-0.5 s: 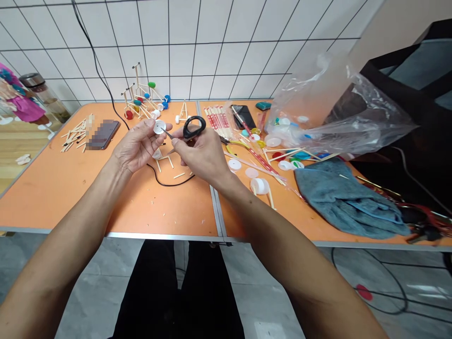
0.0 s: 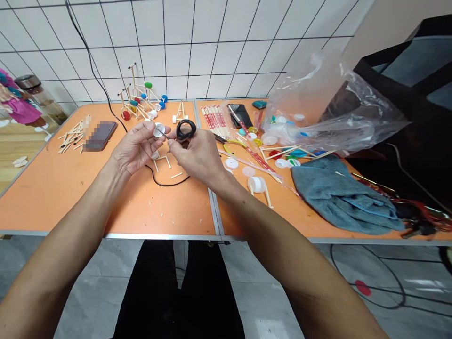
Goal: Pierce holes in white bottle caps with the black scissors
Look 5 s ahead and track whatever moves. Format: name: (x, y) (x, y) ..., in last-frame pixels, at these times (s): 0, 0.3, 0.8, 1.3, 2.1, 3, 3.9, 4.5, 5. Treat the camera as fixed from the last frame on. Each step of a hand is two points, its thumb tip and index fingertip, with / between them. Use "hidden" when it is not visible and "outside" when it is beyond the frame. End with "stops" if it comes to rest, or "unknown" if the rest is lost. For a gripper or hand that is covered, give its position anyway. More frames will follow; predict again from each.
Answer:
black-handled scissors: (181, 134) (178, 138) (184, 145) (181, 135) (182, 141) (184, 135) (169, 151) (180, 138) (181, 136)
white bottle cap: (160, 130) (162, 132) (162, 128) (162, 133) (162, 131) (163, 130) (160, 140) (163, 135) (163, 133)
left hand: (160, 117)/(152, 125) (168, 123)/(152, 131) (172, 124)/(155, 122) (172, 124)/(156, 125) (171, 130)/(161, 126) (168, 127)/(166, 128) (170, 128)/(159, 144) (170, 126)/(163, 136) (172, 130)/(163, 134)
right hand: (168, 140)/(162, 143) (169, 141)/(165, 147) (157, 136)/(167, 141) (161, 140)/(164, 144) (160, 141)/(167, 144) (165, 138)/(167, 142) (169, 150)/(162, 153) (166, 142)/(169, 147) (164, 142)/(164, 146)

